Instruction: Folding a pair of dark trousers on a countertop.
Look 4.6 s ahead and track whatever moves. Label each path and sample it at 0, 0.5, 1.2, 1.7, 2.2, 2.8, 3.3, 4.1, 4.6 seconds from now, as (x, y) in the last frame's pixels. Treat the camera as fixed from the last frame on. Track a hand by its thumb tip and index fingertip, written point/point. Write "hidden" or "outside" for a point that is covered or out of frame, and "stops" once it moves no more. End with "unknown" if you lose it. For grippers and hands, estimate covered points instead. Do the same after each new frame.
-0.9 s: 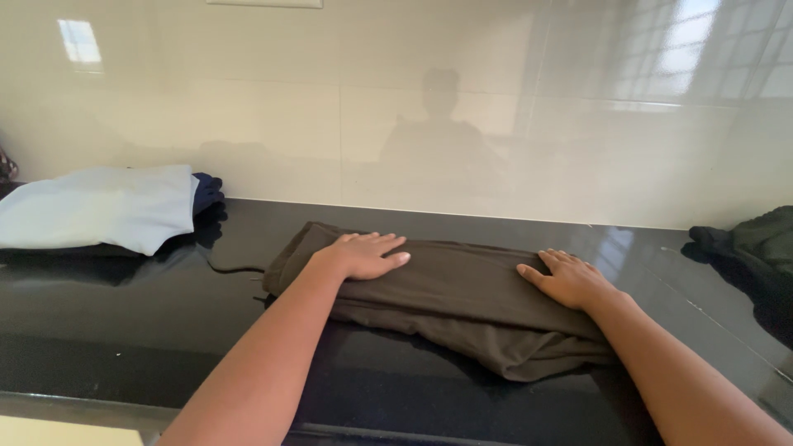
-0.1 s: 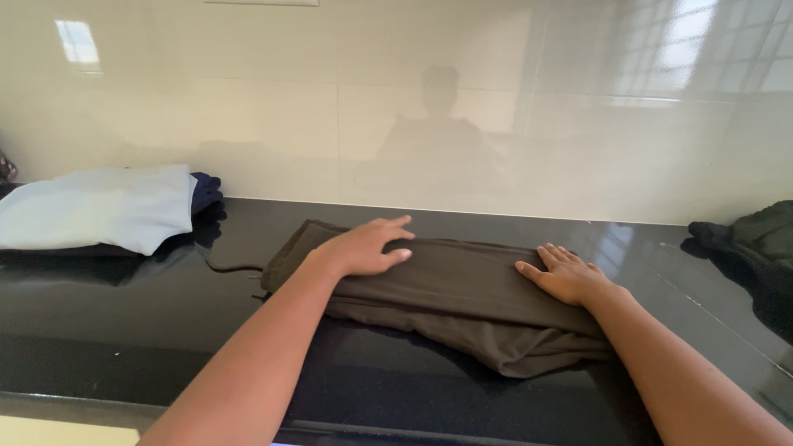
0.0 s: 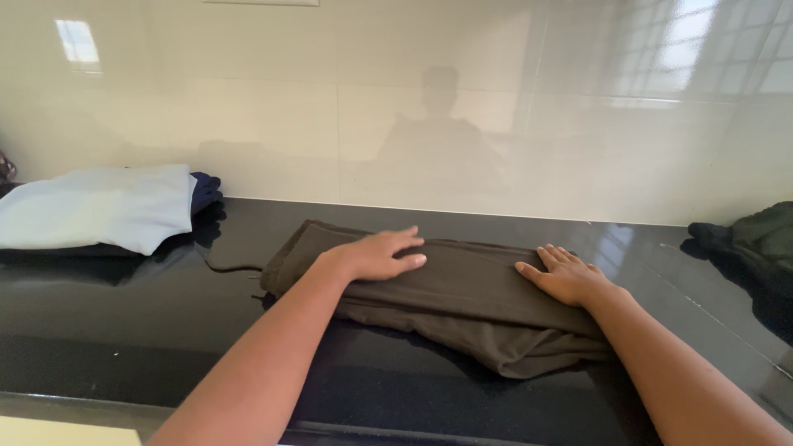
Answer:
left hand: (418, 263)/(419, 242) (418, 264)/(421, 242) (381, 243)/(362, 234) (419, 259)/(420, 235) (382, 241)/(360, 224) (429, 264)/(426, 240) (373, 239)/(354, 240) (495, 272)/(487, 254) (503, 366)/(520, 324)

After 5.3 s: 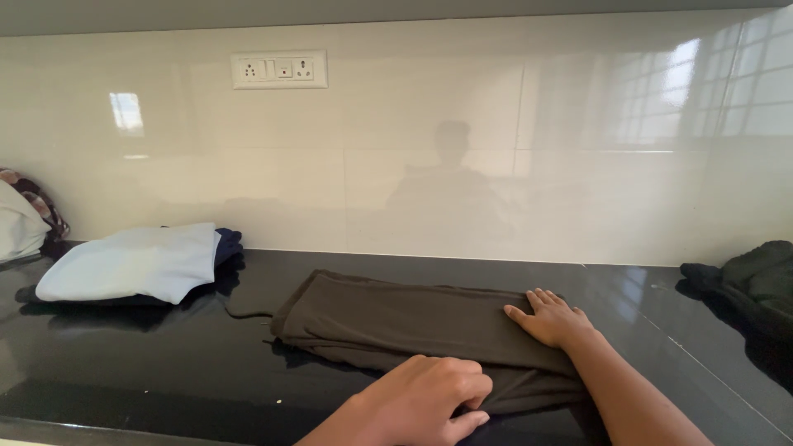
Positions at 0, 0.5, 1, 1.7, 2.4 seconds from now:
left hand: (482, 426)/(459, 410) (497, 345)/(476, 352) (465, 347)/(464, 319) (370, 284)/(352, 283) (373, 280)/(364, 273)
right hand: (507, 310)/(533, 289) (509, 310)/(532, 284) (489, 323)/(510, 298) (491, 320)/(515, 297) (488, 323)/(519, 293)

